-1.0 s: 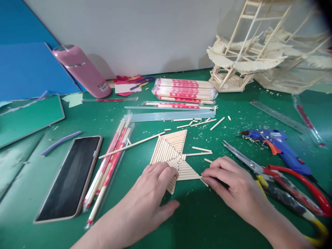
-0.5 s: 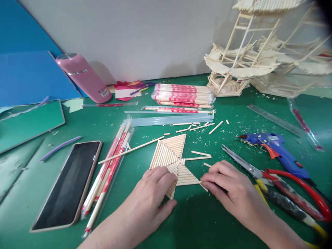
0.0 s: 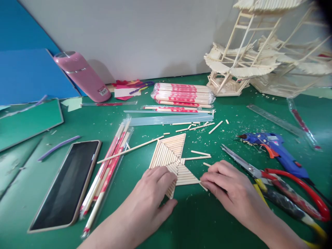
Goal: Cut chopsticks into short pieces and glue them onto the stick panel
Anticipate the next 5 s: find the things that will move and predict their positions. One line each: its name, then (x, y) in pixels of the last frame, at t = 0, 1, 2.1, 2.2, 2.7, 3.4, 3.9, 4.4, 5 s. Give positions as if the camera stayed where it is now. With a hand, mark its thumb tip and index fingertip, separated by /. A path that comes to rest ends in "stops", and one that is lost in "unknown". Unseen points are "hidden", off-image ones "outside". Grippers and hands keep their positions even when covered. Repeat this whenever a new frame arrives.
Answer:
left hand: (171, 198)/(178, 187) (178, 182)/(179, 187) stops

